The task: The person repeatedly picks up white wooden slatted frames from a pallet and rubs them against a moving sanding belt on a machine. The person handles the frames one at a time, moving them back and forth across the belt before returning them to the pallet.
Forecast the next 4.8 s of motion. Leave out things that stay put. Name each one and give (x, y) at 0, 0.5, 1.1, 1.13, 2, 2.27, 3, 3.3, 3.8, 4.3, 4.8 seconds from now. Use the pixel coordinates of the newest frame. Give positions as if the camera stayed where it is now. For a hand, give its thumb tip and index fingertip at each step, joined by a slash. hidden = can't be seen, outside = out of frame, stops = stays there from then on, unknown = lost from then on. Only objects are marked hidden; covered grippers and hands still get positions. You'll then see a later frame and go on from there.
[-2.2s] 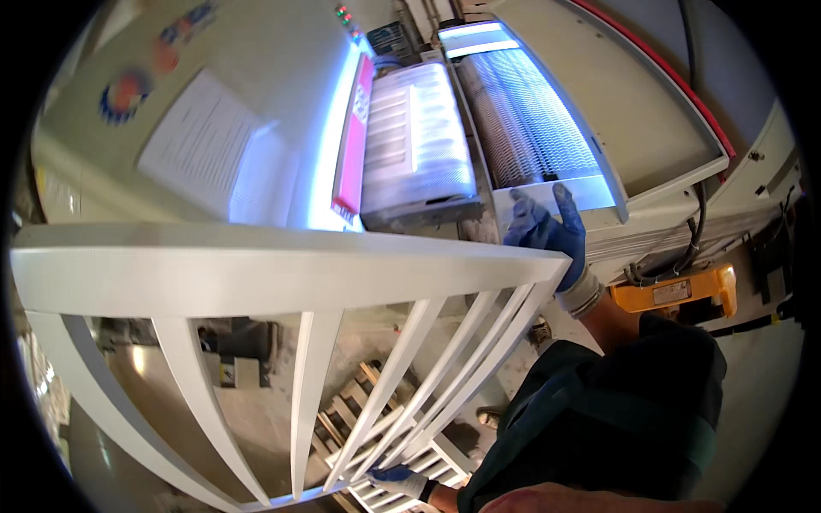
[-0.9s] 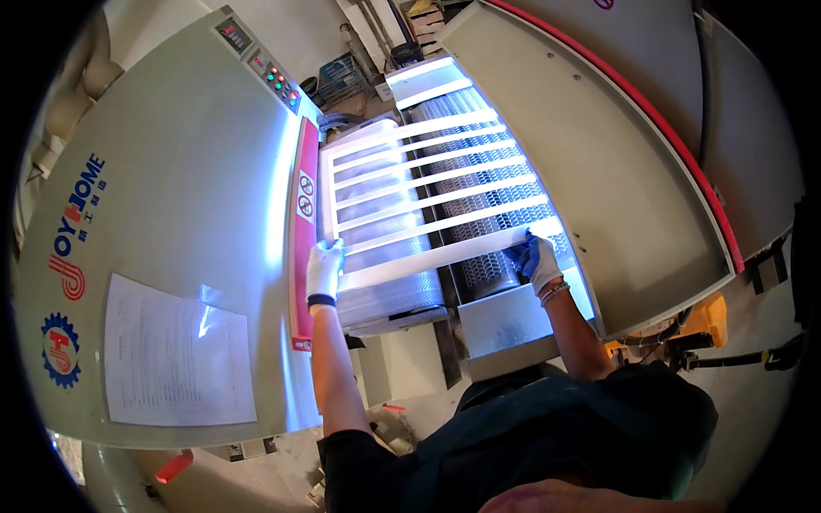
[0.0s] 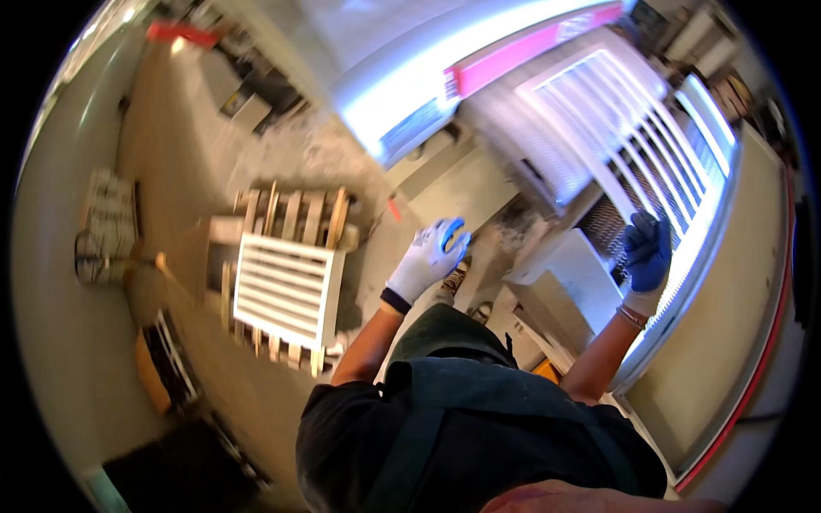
white wooden slatted frame: (618, 144) (544, 105) (544, 105) (544, 105) (544, 105) (544, 105) hidden hidden hidden hidden hidden
white wooden slatted frame: (285, 289) (285, 289) (285, 294) (285, 291) (315, 270) (306, 267) (549, 144) (571, 148) (606, 140) (633, 147) (638, 146)
left hand: (463, 245)/(467, 233) (363, 358)/(361, 356) (331, 388)/(329, 384) (328, 386)/(326, 383) (304, 317)/(323, 314) (281, 299)/(292, 282) (336, 279)/(324, 243) (443, 171)/(433, 141) (529, 79)/(514, 68) (563, 77)/(551, 70) (565, 82)/(560, 67)
right hand: (666, 223)/(645, 217) (370, 283)/(363, 293) (333, 318)/(338, 321) (334, 318)/(339, 321) (289, 340)/(307, 317) (364, 382)/(381, 357) (675, 175)/(678, 173) (671, 188)/(667, 188) (664, 220)/(670, 222) (669, 241)/(674, 248) (587, 190)/(612, 171)

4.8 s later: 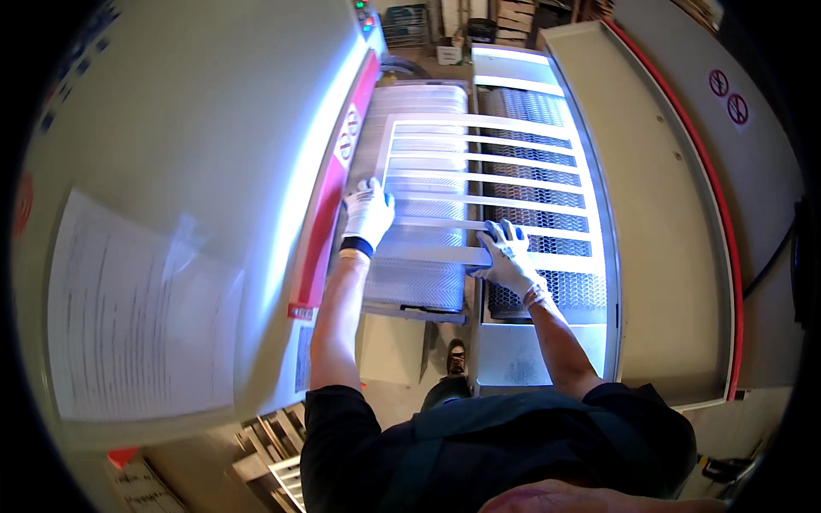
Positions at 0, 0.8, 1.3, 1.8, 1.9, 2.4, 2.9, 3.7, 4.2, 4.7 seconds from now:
white wooden slatted frame: (488, 186) (455, 176) (367, 323) (367, 323) (367, 323) (367, 323) (367, 323) hidden hidden hidden
white wooden slatted frame: (290, 480) (290, 480) (290, 480) (327, 494) (325, 489) outside (327, 505) (425, 406) (537, 267) (527, 194)
left hand: (388, 196)/(374, 185) (423, 479)/(410, 476) (422, 504)/(420, 503) outside outside outside (376, 511)/(385, 503) outside (320, 319)/(295, 307) (391, 217)/(390, 226)
right hand: (476, 268)/(483, 231) (452, 224)/(453, 204) (370, 470)/(363, 463) (388, 482)/(398, 481) (389, 481)/(395, 481) (379, 493)/(383, 492) outside (549, 357)/(526, 354) (570, 295)/(551, 291) (560, 249)/(551, 251)

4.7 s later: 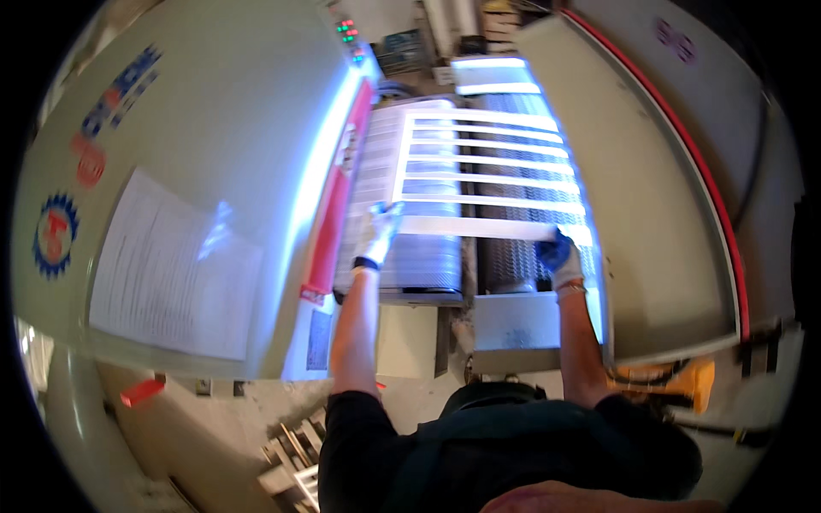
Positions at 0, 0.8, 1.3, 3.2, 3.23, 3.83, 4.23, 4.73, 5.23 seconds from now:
white wooden slatted frame: (488, 169) (444, 219) (320, 390) (320, 390) (320, 390) hidden hidden hidden hidden
white wooden slatted frame: (309, 485) (309, 485) (309, 485) (343, 496) (335, 495) (304, 258) (427, 203) (479, 182) (474, 181)
left hand: (382, 214)/(382, 222) (431, 378)/(423, 371) (470, 496)/(465, 492) (376, 509)/(386, 489) (370, 510)/(378, 489) outside (282, 256)/(282, 262) (383, 181)/(380, 194) (398, 180)/(389, 178)
right hand: (545, 228)/(537, 231) (530, 190)/(518, 203) (397, 447)/(399, 457) outside outside (509, 295)/(492, 291) (535, 266)/(517, 266) (558, 237)/(547, 237) (557, 229)/(543, 236)

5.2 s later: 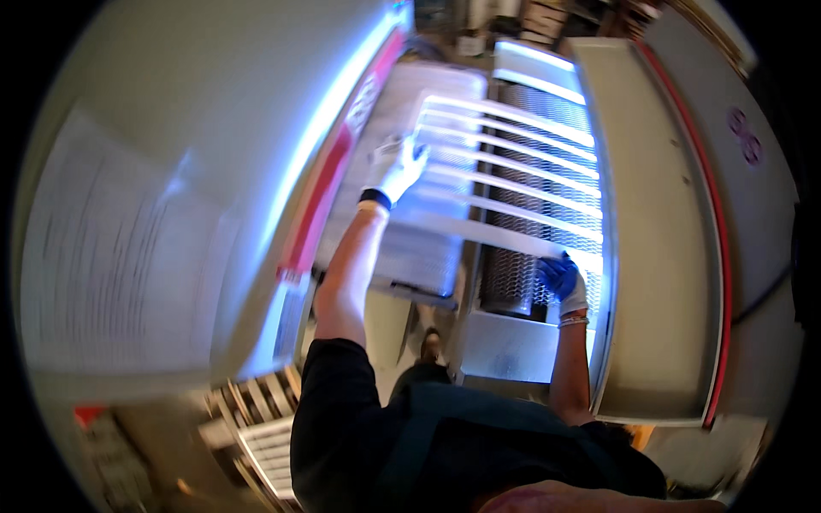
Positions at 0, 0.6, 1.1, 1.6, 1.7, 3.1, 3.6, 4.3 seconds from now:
white wooden slatted frame: (503, 180) (451, 174) (451, 174) (451, 174) (451, 174) (451, 174) hidden hidden
white wooden slatted frame: (269, 455) (269, 455) (269, 455) (295, 456) (297, 460) (211, 383) (377, 210) (510, 182)
left hand: (423, 153)/(412, 148) (399, 446)/(396, 444) (402, 505)/(396, 501) outside outside outside/(284, 511) (218, 439)/(170, 413) (392, 161)/(386, 162)
right hand: (567, 253)/(550, 255) (427, 356)/(403, 360) (358, 453)/(361, 458) (352, 457)/(361, 459) (358, 456)/(364, 458) (446, 440)/(420, 418) (528, 310)/(511, 305) (566, 269)/(557, 265)

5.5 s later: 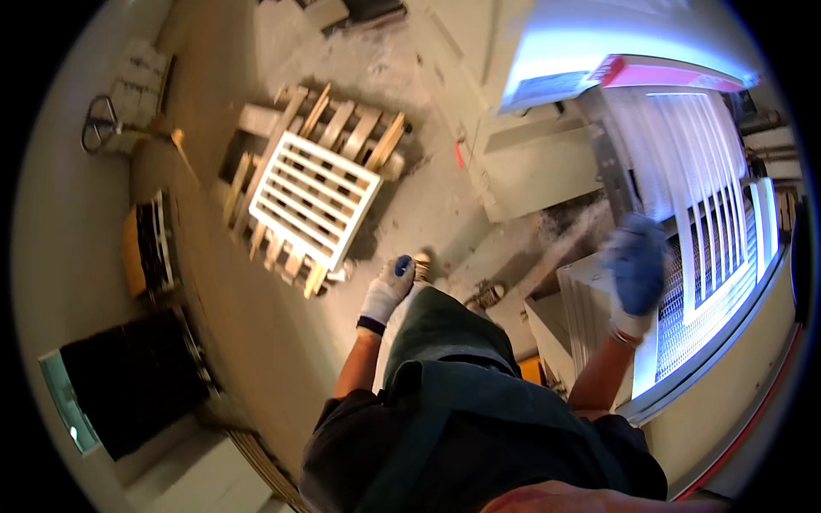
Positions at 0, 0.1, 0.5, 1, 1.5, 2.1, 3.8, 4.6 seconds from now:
white wooden slatted frame: hidden hidden hidden (190, 27) (190, 27) (262, 101) hidden (741, 209)
left hand: (417, 270)/(410, 258) (399, 280)/(391, 273) (329, 319)/(327, 308) (264, 237)/(268, 236) (182, 191)/(199, 182) (183, 155)/(206, 147) outside/(411, 505) (740, 157)/(736, 158)
right hand: (649, 236)/(628, 228) (536, 216)/(511, 214) (372, 232)/(368, 238) (358, 177)/(349, 186) (279, 95)/(286, 92) (281, 101)/(285, 102) (708, 377)/(700, 324) (708, 300)/(697, 297)

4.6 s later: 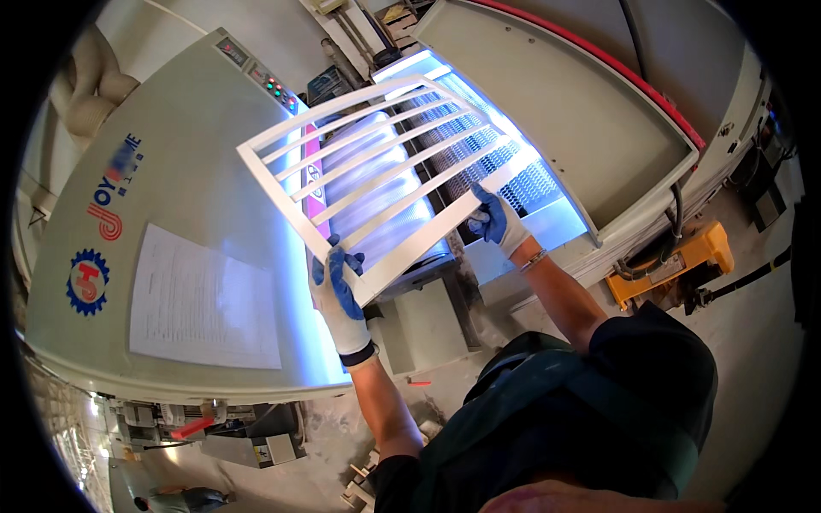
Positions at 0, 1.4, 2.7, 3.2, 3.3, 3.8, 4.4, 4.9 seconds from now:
white wooden slatted frame: (391, 173) (395, 203) hidden (365, 211) (365, 211) (365, 211) (365, 211) hidden
white wooden slatted frame: (441, 500) (441, 500) (446, 498) outside outside (419, 465) (312, 304) (385, 167)
left hand: (335, 254)/(341, 242) (447, 333)/(436, 330) (548, 495)/(551, 493) outside outside (455, 492)/(456, 474) outside/(369, 512) (284, 204)/(250, 203)
right hand: (477, 187)/(479, 201) (448, 174)/(441, 193) (487, 466)/(488, 464) (410, 511)/(412, 507) outside/(405, 511) outside/(400, 511) (480, 244)/(468, 248) (492, 182)/(479, 192)

